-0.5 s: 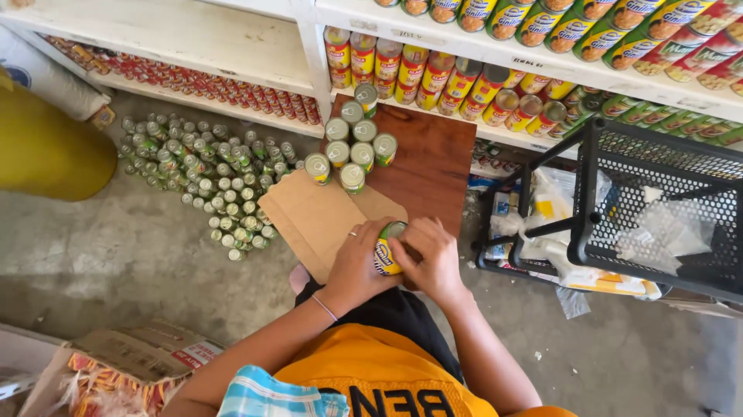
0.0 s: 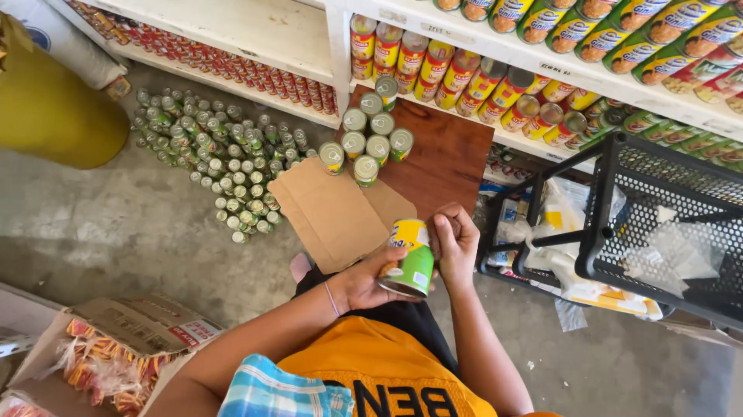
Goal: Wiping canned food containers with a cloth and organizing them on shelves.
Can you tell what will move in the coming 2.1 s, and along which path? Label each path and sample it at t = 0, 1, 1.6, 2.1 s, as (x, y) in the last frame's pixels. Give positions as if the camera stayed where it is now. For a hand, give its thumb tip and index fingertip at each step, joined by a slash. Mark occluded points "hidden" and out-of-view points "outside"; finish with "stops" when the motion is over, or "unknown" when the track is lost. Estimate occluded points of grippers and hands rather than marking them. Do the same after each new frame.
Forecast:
brown cloth: (438, 237) (426, 227) (471, 244) (504, 270)
left hand: (402, 249)/(429, 252) (408, 270)/(403, 213) (420, 283)/(431, 251) (420, 285)/(411, 224)
right hand: (441, 218)/(440, 224) (412, 212)/(425, 220) (473, 223)/(474, 227) (405, 206)/(420, 214)

